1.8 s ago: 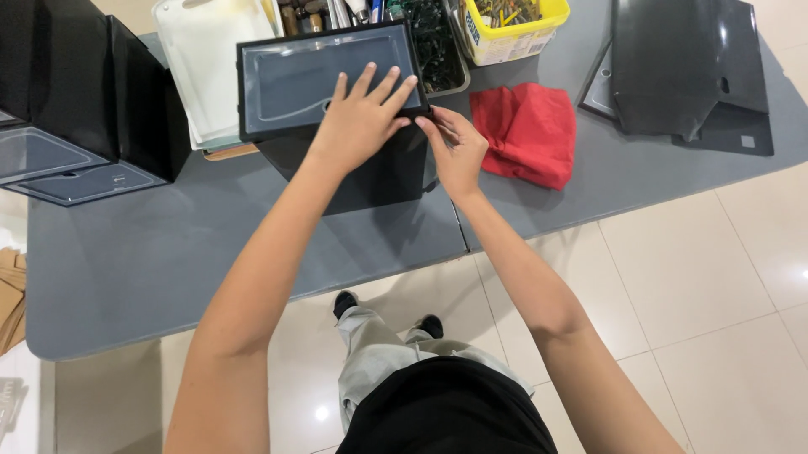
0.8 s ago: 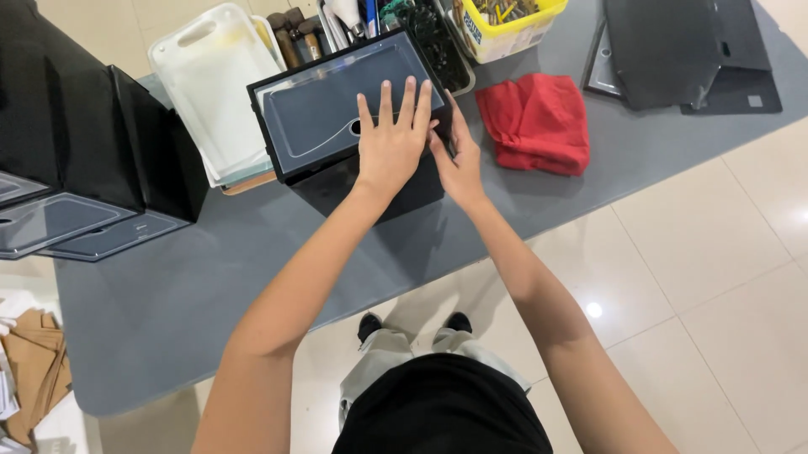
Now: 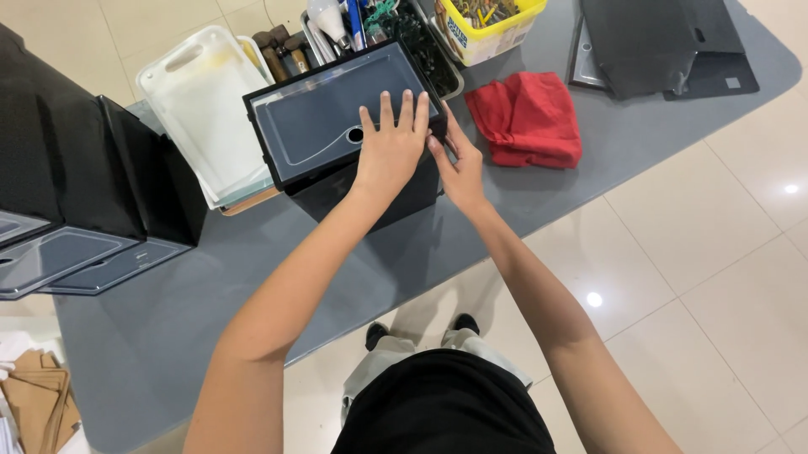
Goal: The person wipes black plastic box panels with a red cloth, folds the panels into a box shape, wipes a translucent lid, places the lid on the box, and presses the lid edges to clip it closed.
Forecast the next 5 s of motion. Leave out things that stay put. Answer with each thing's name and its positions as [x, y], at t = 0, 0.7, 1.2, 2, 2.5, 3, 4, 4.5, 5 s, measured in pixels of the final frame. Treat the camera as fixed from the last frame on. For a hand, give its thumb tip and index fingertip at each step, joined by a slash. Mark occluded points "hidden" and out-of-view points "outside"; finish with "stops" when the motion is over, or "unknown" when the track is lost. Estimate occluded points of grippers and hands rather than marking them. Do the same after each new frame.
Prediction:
black plastic box body: [366, 182] [366, 179] [366, 181] [378, 178] [359, 181] [356, 178] [347, 178] stops
left hand: [420, 134]/[421, 92] [420, 133]/[423, 92] [420, 133]/[423, 93] [381, 159]/[357, 116] [317, 187]/[286, 144] [311, 198]/[286, 171] [301, 190]/[298, 177] stops
right hand: [430, 138]/[443, 102] [435, 135]/[444, 105] [440, 130]/[440, 107] [429, 126]/[425, 106] [414, 139]/[395, 109] [315, 183]/[292, 157] stops

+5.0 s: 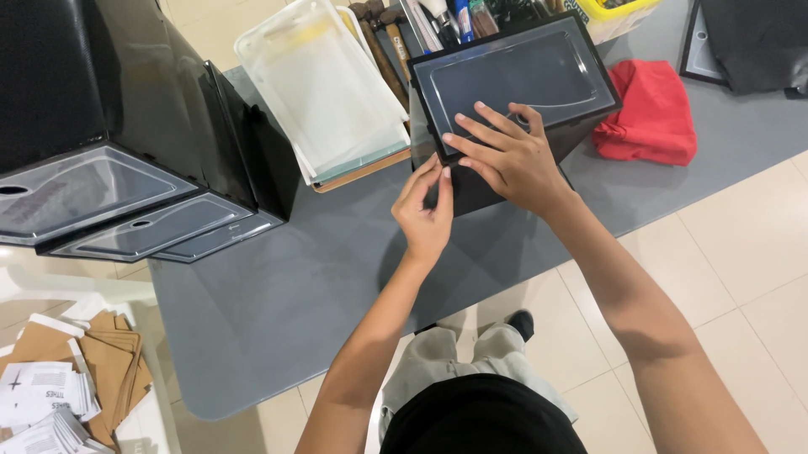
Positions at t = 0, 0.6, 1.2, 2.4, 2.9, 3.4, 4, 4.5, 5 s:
black plastic box body: [499, 159] [494, 161] [495, 165] [495, 175] [484, 161] stops
left hand: [444, 171]/[440, 163] [438, 171]/[438, 164] [440, 173]/[437, 164] [411, 149]/[411, 134] [404, 89]/[411, 74] [402, 86]/[407, 74] stops
right hand: [463, 164]/[448, 140] [462, 167]/[445, 143] [463, 170]/[447, 143] [460, 152]/[461, 141] [417, 115]/[408, 49] [422, 117]/[415, 58] [416, 118]/[409, 60] [405, 110]/[411, 60] [405, 104]/[411, 58]

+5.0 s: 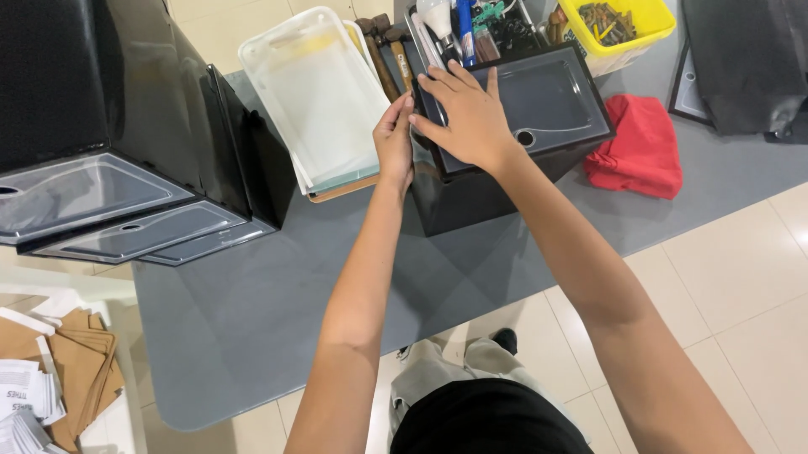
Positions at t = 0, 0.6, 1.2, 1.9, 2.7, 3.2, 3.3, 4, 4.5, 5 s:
translucent lid with black frame: [514, 108] [515, 106] [528, 105] [538, 92] [531, 83] [529, 84] [529, 85] [530, 82] [531, 92] [523, 87]
black plastic box body: [487, 183] [493, 183] [503, 180] [507, 166] [519, 159] stops
left hand: [408, 102]/[413, 91] [413, 115]/[406, 90] [472, 174]/[433, 132] [452, 166]/[446, 140] [451, 164]/[451, 155] [451, 159]/[452, 151] [451, 160]/[451, 153] [454, 160]/[446, 149] [468, 163]/[465, 139] [465, 141]/[460, 137]
right hand: [414, 122]/[424, 79] [416, 123]/[424, 80] [425, 130]/[437, 75] [461, 164]/[448, 121] [483, 153]/[466, 133] [481, 154]/[463, 135] [480, 156]/[464, 136] [480, 153]/[459, 134] [488, 162]/[475, 141] [581, 126]/[601, 89]

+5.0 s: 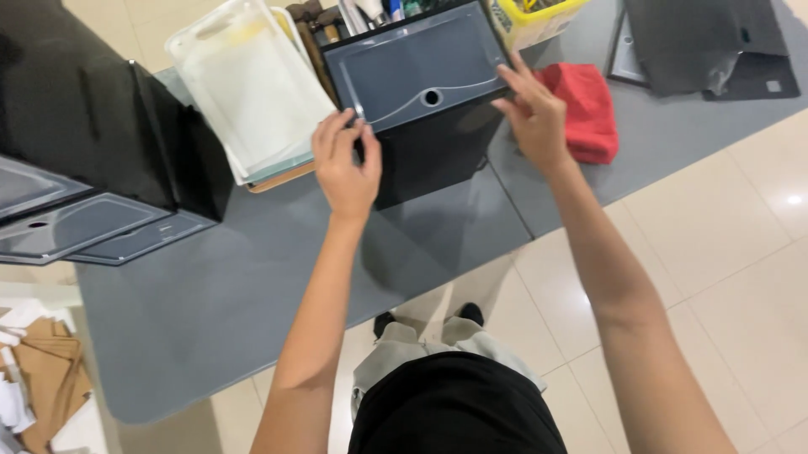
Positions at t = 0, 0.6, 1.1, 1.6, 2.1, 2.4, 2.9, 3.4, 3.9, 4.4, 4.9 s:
translucent lid with black frame: [419, 68] [404, 67] [414, 66] [434, 61] [432, 65] [416, 67] [432, 80] [446, 87] [467, 84] [474, 84] [476, 89]
black plastic box body: [427, 146] [407, 137] [420, 138] [458, 140] [440, 155] [415, 158] [412, 158] [439, 166] [461, 163] [469, 162] [468, 164]
left hand: [365, 130]/[360, 125] [490, 94]/[467, 61] [499, 134]/[483, 89] [456, 148]/[462, 106] [443, 147]/[432, 119] [427, 150]/[432, 117] [431, 164]/[427, 120] [415, 160]/[423, 132] [448, 157]/[445, 131] [442, 154]/[442, 128] [449, 163]/[446, 131]
right hand: [491, 105]/[502, 64] [504, 112]/[498, 84] [502, 42]/[489, 37] [522, 97]/[510, 82] [492, 137]/[504, 106] [453, 153]/[472, 115] [441, 165]/[441, 147] [459, 154]/[466, 124] [477, 160]/[482, 126] [479, 159]/[484, 132] [480, 161]/[491, 142]

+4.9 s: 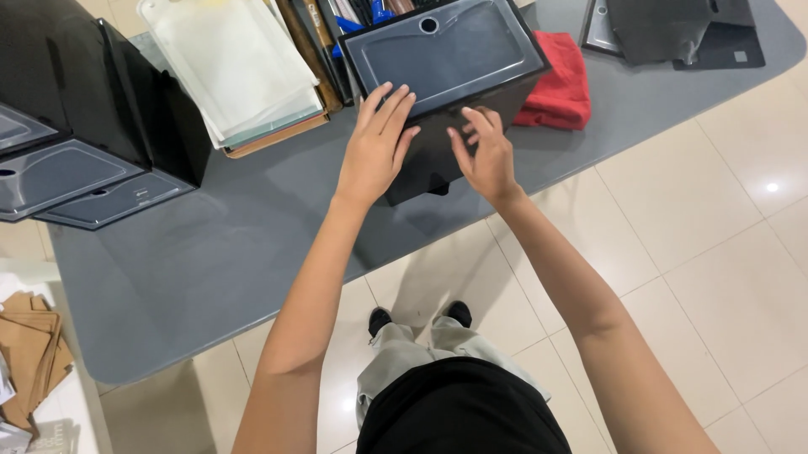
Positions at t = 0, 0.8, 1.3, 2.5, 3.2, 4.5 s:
translucent lid with black frame: [443, 53] [441, 47] [440, 47] [432, 30] [423, 29] [454, 41]
black plastic box body: [437, 132] [438, 129] [438, 127] [427, 117] [422, 116] [423, 129]
left hand: [416, 130]/[411, 96] [414, 134]/[404, 99] [400, 134]/[354, 82] [390, 127]/[370, 105] [391, 131]/[372, 110] [375, 89]/[344, 50]
right hand: [450, 132]/[460, 110] [429, 116]/[414, 91] [438, 111]/[419, 87] [411, 103]/[389, 86] [409, 108]/[388, 89] [351, 63]/[356, 31]

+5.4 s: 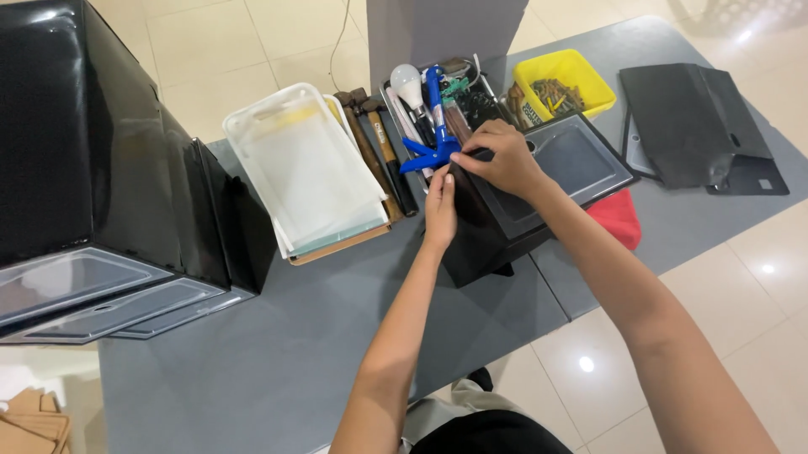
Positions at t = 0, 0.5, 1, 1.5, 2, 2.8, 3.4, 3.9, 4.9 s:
translucent lid with black frame: [545, 174] [540, 162] [539, 159] [545, 169] [548, 160] [553, 157] [555, 157] [550, 157] [548, 155]
black plastic box body: [492, 230] [493, 225] [494, 224] [496, 228] [512, 222] [538, 225] [541, 225] [536, 225] [533, 223]
left hand: [449, 176]/[457, 165] [444, 174]/[451, 161] [444, 172]/[450, 161] [443, 173]/[448, 162] [520, 233]/[468, 167] [511, 229]/[496, 182] [502, 229]/[473, 186] [492, 233]/[482, 209] [492, 227]/[484, 214]
right hand: [457, 159]/[467, 152] [452, 154]/[458, 149] [450, 155]/[455, 151] [449, 153]/[452, 152] [450, 154]/[460, 139] [512, 223]/[492, 174] [512, 224]/[492, 173] [509, 222]/[489, 183] [508, 223]/[487, 184]

